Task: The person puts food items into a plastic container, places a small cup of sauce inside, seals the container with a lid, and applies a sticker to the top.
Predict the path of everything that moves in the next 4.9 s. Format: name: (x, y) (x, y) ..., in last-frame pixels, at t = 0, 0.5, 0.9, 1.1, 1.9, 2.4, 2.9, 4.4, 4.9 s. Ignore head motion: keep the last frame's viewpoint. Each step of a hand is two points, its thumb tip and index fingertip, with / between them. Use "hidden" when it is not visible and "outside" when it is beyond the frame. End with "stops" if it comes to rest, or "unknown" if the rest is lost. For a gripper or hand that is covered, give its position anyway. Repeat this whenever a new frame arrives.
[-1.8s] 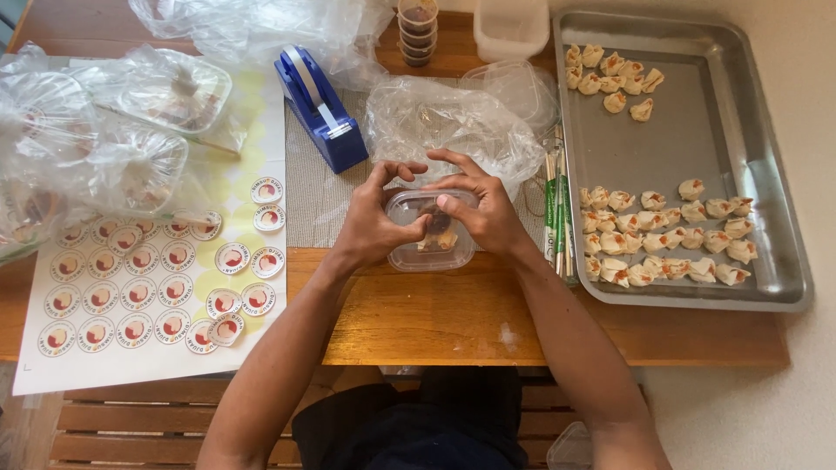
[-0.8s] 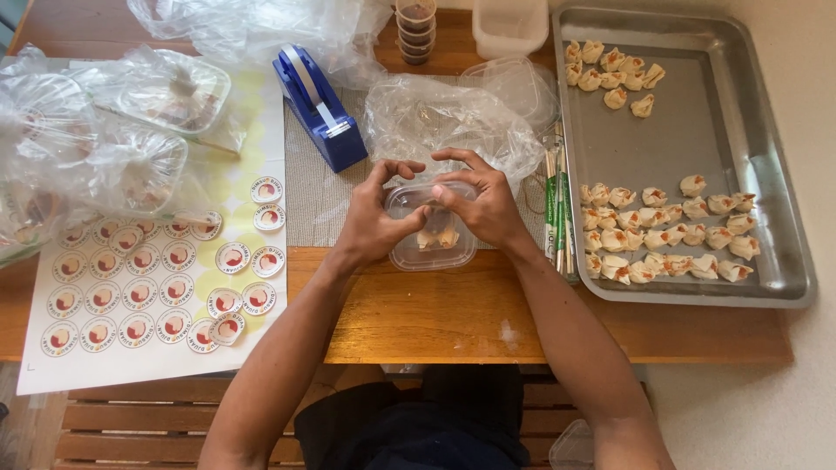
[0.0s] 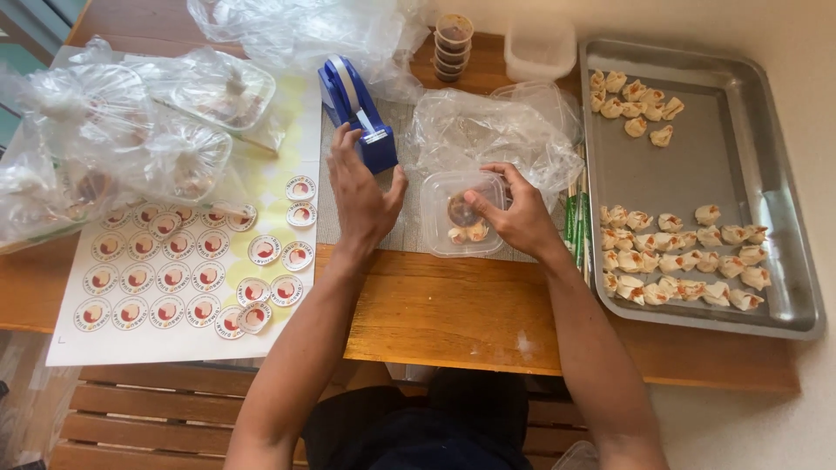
clear lidded plastic container with dumplings and sauce cup: (462, 214) (457, 223) (457, 223) (457, 223) (457, 223) (457, 223) (457, 223) (472, 197) (472, 202)
small strip of clear tape: hidden hidden hidden (371, 117) (381, 133) (397, 136) (430, 162) hidden hidden
left hand: (395, 166)/(361, 131) (386, 150)/(368, 129) (380, 146)/(370, 128) (380, 143)/(371, 130) (382, 141)/(371, 128) (381, 141)/(372, 129) (380, 142)/(368, 127) (487, 248)/(444, 141) (484, 254)/(444, 147)
right hand: (471, 200)/(483, 171) (430, 188)/(438, 161) (375, 123)/(374, 124) (371, 126)/(371, 132) (388, 152)/(389, 150) (403, 148)/(401, 146) (435, 169)/(431, 168) (510, 184)/(532, 144) (509, 183)/(538, 139)

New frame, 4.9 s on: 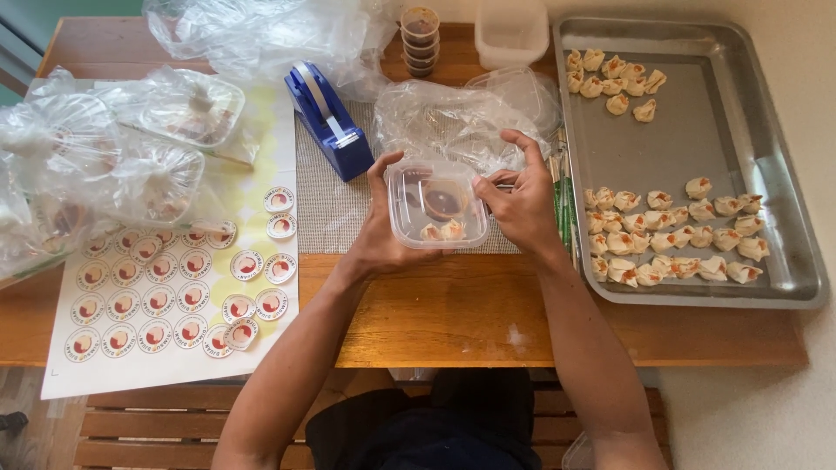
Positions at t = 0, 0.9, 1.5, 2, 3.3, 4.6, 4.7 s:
clear lidded plastic container with dumplings and sauce cup: (439, 206) (459, 212) (445, 249) stops
left hand: (454, 259)/(403, 153) (430, 230)/(413, 154) (448, 240)/(453, 199) (440, 232)/(439, 197) (444, 237)/(436, 205) (444, 243)/(446, 202) (444, 241)/(445, 202)
right hand: (478, 182)/(503, 134) (488, 174)/(509, 129) (441, 207)/(459, 156) (459, 186)/(446, 178) (435, 208)/(432, 188) (445, 209)/(461, 155) (446, 208)/(462, 156)

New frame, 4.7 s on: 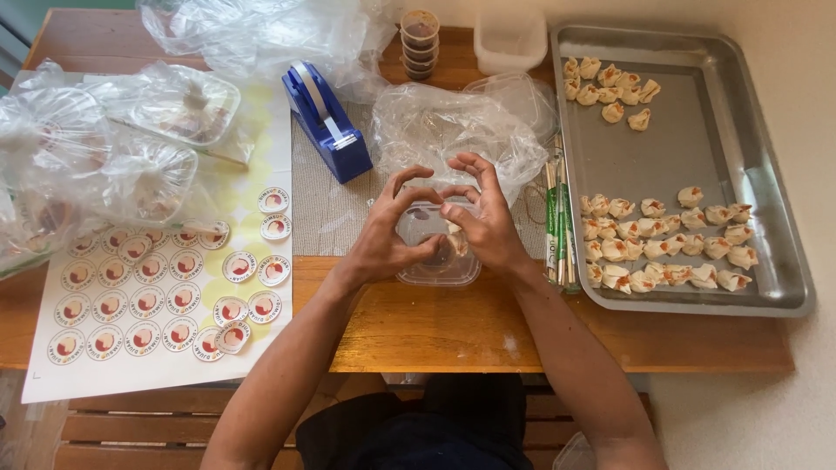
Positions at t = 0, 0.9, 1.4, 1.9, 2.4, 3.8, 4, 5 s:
clear lidded plastic container with dumplings and sauce cup: (438, 245) (436, 245) (436, 245) (436, 245) (428, 216) (444, 241) stops
round red and white logo sticker: (273, 201) (273, 201) (273, 201) (273, 201) (273, 201) hidden hidden (291, 179)
food container in a knotted clear bag: (150, 181) (150, 181) (150, 181) (150, 181) (150, 181) (150, 181) (150, 181) (178, 172)
left hand: (442, 241)/(443, 202) (443, 242)/(441, 206) (446, 246)/(433, 182) (446, 241)/(432, 206) (430, 196)/(412, 182) (287, 209)/(285, 183) (286, 203)/(280, 178) (285, 184)/(208, 155)
right hand: (444, 209)/(461, 156) (447, 217)/(434, 199) (445, 217)/(430, 207) (444, 215)/(428, 199) (438, 201)/(431, 171) (440, 204)/(442, 188) stops

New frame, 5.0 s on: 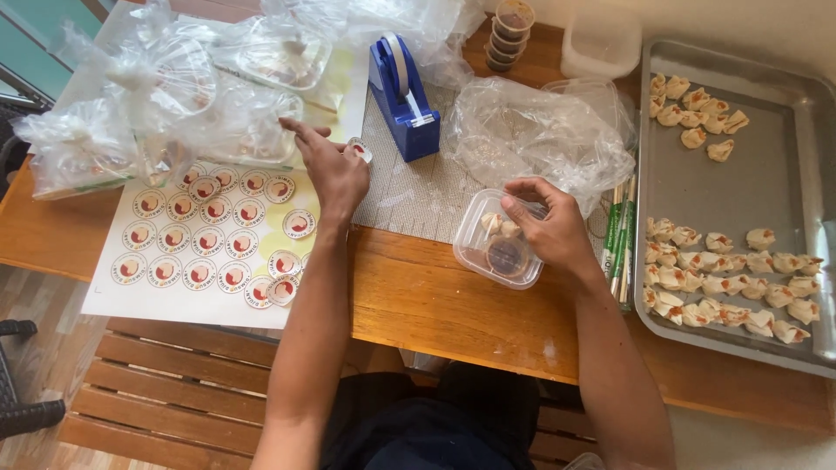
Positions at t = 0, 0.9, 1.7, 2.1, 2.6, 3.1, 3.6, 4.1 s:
clear lidded plastic container with dumplings and sauce cup: (500, 239) (504, 239) (504, 236) (504, 225) (506, 210) stops
round red and white logo sticker: (358, 151) (391, 138) (541, 176) (541, 174) (535, 173) (529, 174) (530, 180) (522, 191)
food container in a knotted clear bag: (255, 125) (275, 119) stops
left hand: (349, 155)/(284, 113) (382, 136)/(335, 101) (528, 182)/(528, 147) (513, 224)/(517, 171) (511, 202)/(508, 171) (504, 196)/(513, 172) (499, 193)/(521, 170) (496, 189)/(518, 169)
right hand: (502, 202)/(504, 187) (505, 201)/(508, 187) (525, 195)/(530, 177) (539, 186)/(543, 179) (531, 185)/(537, 174) (530, 181)/(536, 176) (527, 189)/(530, 183) (520, 199)/(523, 191)

